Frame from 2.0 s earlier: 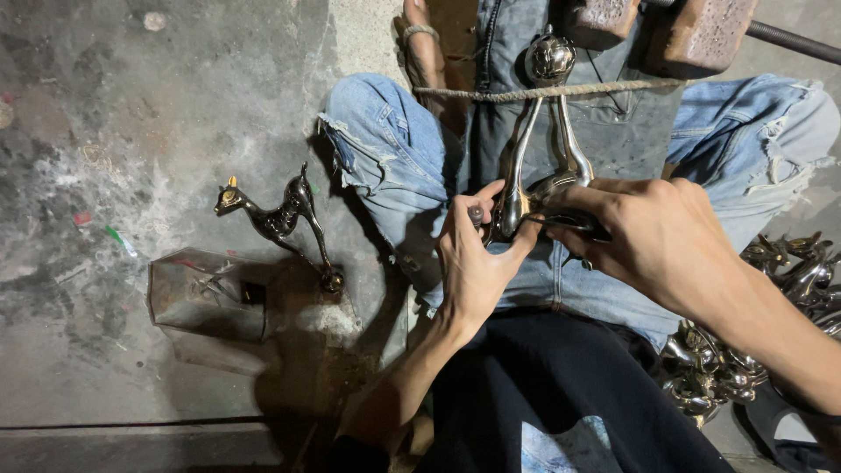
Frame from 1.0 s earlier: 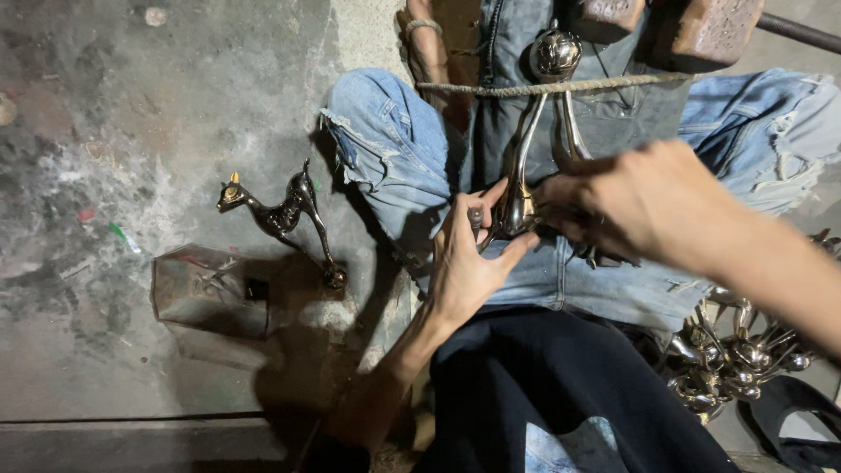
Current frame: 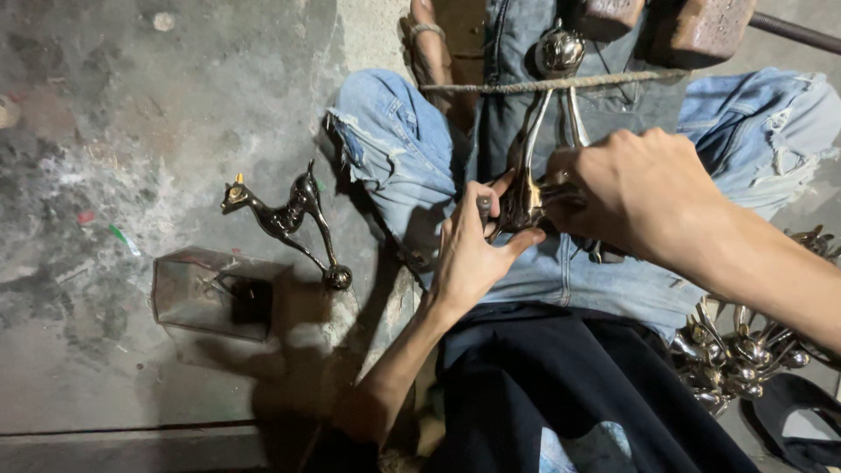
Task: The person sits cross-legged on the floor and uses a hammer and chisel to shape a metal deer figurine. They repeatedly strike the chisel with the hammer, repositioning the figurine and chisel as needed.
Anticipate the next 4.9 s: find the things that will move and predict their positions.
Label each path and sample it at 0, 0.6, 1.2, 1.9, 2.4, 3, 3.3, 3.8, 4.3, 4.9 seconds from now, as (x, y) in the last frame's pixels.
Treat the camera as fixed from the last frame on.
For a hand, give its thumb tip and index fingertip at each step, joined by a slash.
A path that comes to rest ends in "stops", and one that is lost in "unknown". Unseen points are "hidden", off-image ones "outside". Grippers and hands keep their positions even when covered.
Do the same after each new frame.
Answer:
shiny metal deer figurine on ball base: (536, 194) (529, 203) (527, 223) (547, 188) (553, 187) (553, 186) (538, 196) (536, 196) (526, 206) (538, 191)
slim dark metal chisel: (484, 210) (472, 213) (465, 206) (498, 205) (494, 207) (493, 209) (485, 208) (481, 209) (457, 195) (471, 207)
dark two-pronged metal scribing tool: (560, 194) hidden hidden (582, 196) (584, 204) (581, 203) (551, 191) (559, 180) (564, 189) (572, 200)
left hand: (541, 232)/(490, 205) (524, 235)/(488, 203) (520, 242)/(492, 189) (550, 213)/(511, 180) (551, 211)/(507, 198) (549, 218)/(501, 204) (530, 235)/(491, 204) (534, 232)/(491, 206) (497, 227)/(479, 187) (527, 227)/(484, 207)
right hand: (560, 214)/(604, 193) (544, 195)/(559, 164) (518, 191)/(525, 177) (569, 212)/(575, 180) (572, 216)/(575, 182) (566, 219)/(569, 186) (565, 167)/(591, 170) (562, 207)/(550, 161) (535, 174)/(545, 171) (567, 207)/(571, 174)

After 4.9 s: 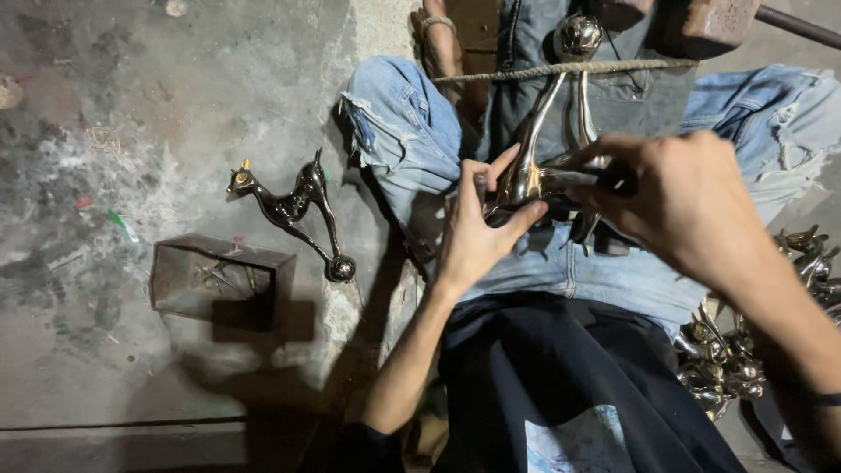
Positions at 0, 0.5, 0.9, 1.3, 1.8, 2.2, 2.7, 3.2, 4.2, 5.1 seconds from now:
shiny metal deer figurine on ball base: (549, 171) (560, 166) (560, 166) (547, 176) (566, 170) (563, 174) (544, 179) (569, 172) (561, 173) (559, 182)
slim dark metal chisel: (481, 188) (497, 187) (496, 187) (486, 193) (461, 174) (462, 177) (468, 179) (471, 180) (475, 188) (495, 192)
dark two-pronged metal scribing tool: (585, 177) (591, 189) (591, 189) (570, 182) (565, 192) (561, 199) (557, 206) (567, 211) (568, 194) hidden
left hand: (537, 208)/(494, 187) (551, 192)/(510, 181) (551, 191)/(507, 184) (534, 217)/(494, 190) (478, 193)/(502, 176) (482, 206)/(474, 181) (490, 206)/(477, 182) (495, 210)/(480, 183) (498, 213)/(482, 191) (547, 208)/(512, 181)
right hand: (581, 184)/(584, 153) (584, 197)/(584, 168) (584, 199)/(583, 172) (570, 204)/(579, 172) (518, 238)/(523, 227) (544, 270)/(526, 221) (589, 211)/(556, 168) (566, 228)/(562, 189) (586, 200)/(555, 171) (575, 154)/(551, 137)

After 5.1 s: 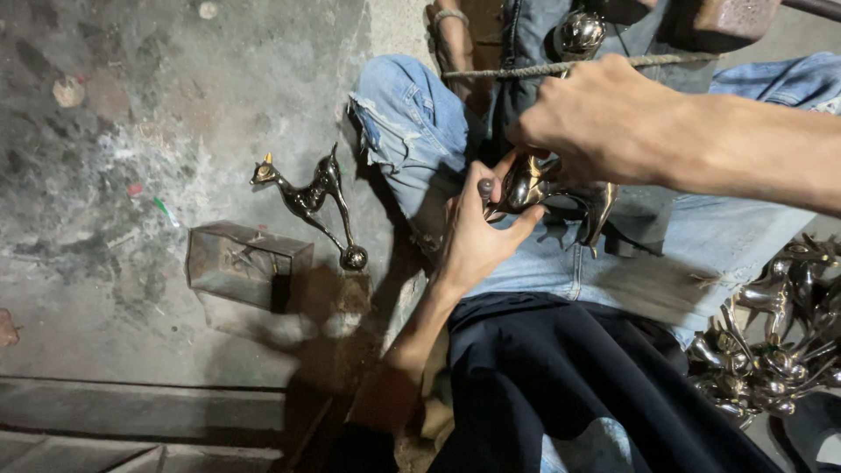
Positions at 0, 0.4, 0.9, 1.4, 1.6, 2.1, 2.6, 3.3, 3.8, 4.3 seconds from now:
shiny metal deer figurine on ball base: (552, 184) (529, 196) (542, 125) (578, 225) (576, 223) (542, 190) (561, 179) (583, 173) (574, 171) (572, 181)
slim dark metal chisel: (486, 193) (478, 186) hidden hidden hidden (465, 198) (478, 202) (560, 184) (546, 180) (541, 185)
dark two-pronged metal scribing tool: hidden hidden hidden hidden hidden hidden (662, 161) (637, 204) (626, 201) (607, 186)
left hand: (538, 210)/(503, 182) (534, 218)/(505, 168) (545, 202)/(503, 171) (552, 203)/(486, 147) (544, 197)/(476, 161) (539, 192)/(486, 186) (540, 206)/(468, 155) (609, 188)/(557, 169) (605, 191)/(544, 162) (578, 211)/(542, 164)
right hand: (570, 155)/(546, 137) (557, 164)/(559, 156) (526, 195)/(552, 166) (544, 188)/(545, 176) (520, 184)/(506, 180) (510, 158)/(556, 141) (635, 191)/(653, 135) (623, 220)/(635, 179) (629, 215)/(643, 171) (662, 174)/(678, 190)

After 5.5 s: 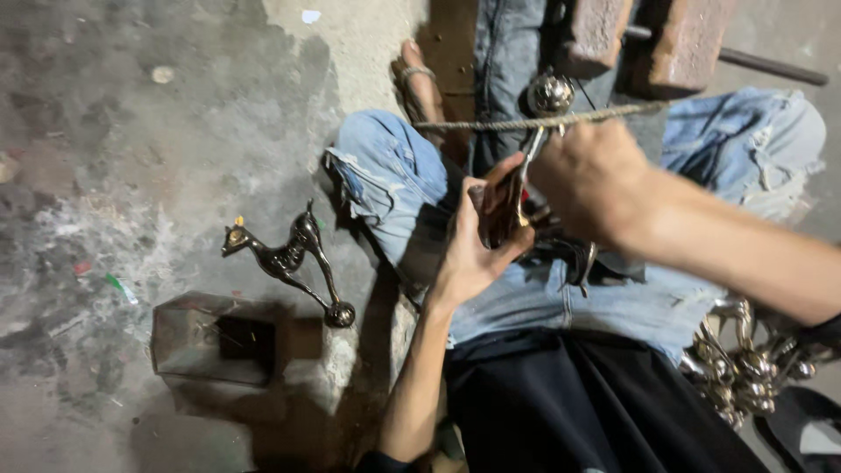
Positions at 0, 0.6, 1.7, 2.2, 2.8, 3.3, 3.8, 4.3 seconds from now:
shiny metal deer figurine on ball base: (536, 213) (564, 227) (579, 224) (656, 217) (656, 217) (603, 215) (597, 213) (595, 215)
slim dark metal chisel: (480, 210) (478, 207) (480, 214) (433, 215) (636, 226) (669, 168) (644, 167) (642, 167)
left hand: (532, 232)/(508, 191) (527, 226)/(511, 172) (530, 227)/(518, 172) (463, 186)/(452, 172) (660, 232)/(658, 171) (534, 183)/(507, 145) (535, 184)/(506, 140) (534, 181)/(517, 141)
right hand: (560, 209)/(567, 181) (580, 305)/(548, 261) (611, 183)/(611, 183) (796, 173)/(806, 191) (649, 246)/(659, 202) (641, 177)/(656, 166) (610, 185)/(627, 157) (603, 191)/(623, 164)

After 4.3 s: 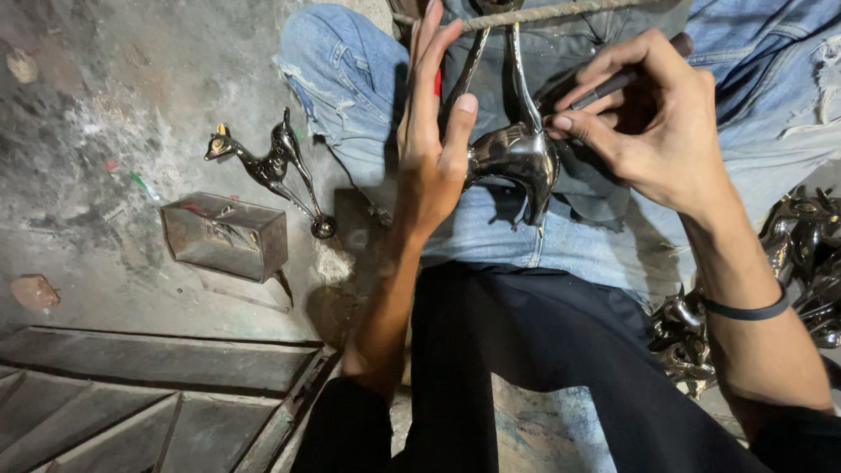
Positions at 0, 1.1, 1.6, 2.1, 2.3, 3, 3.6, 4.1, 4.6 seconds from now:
shiny metal deer figurine on ball base: (507, 151) (518, 148) (504, 159) (482, 165) (490, 158) (504, 150) (521, 154) (560, 165) (560, 165)
slim dark metal chisel: (620, 79) (606, 112) (558, 157) (527, 160) (530, 162) (542, 166) (631, 208) (615, 215) (645, 148)
left hand: (470, 95)/(451, 37) (470, 86)/(477, 40) (428, 124)/(423, 84) (480, 211)/(447, 134) (479, 211)/(438, 131) (478, 204)/(435, 127) (482, 206)/(439, 160) (491, 214)/(458, 168) (584, 160)/(650, 80)
right hand: (564, 110)/(593, 73) (577, 123)/(602, 109) (536, 163)/(552, 153) (505, 162)/(529, 134) (501, 158)/(516, 140) (503, 162)/(507, 152) (632, 163)/(630, 150) (575, 206)/(616, 164) (613, 163)/(684, 125)

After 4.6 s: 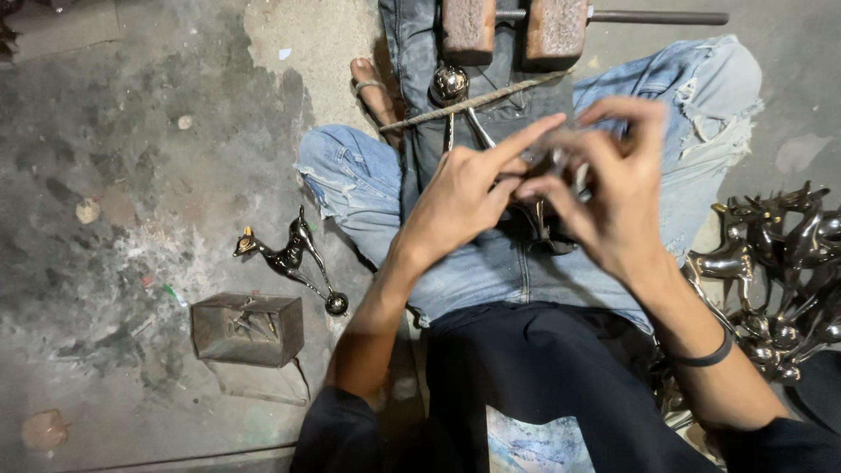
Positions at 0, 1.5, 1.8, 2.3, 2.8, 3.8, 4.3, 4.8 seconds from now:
slim dark metal chisel: (557, 158) (489, 127) (489, 125) (492, 124) (495, 124) (556, 148) (504, 153) (479, 171)
flat wooden mallet block: hidden hidden (639, 13) (535, 29) (683, 33) (613, 116) (547, 101) (522, 39)
left hand: (525, 181)/(547, 118) (506, 147)/(495, 130) (500, 148)/(497, 136) (509, 143)/(501, 140) (510, 150)/(504, 111) (540, 165)/(562, 131) (506, 160)/(509, 154) (504, 168)/(494, 169)
right hand: (538, 169)/(567, 131) (678, 88)/(680, 59) (602, 59)/(577, 32) (584, 48)/(539, 25) (627, 77)/(626, 26) (658, 157)/(651, 104) (632, 92)/(582, 49) (590, 58)/outside

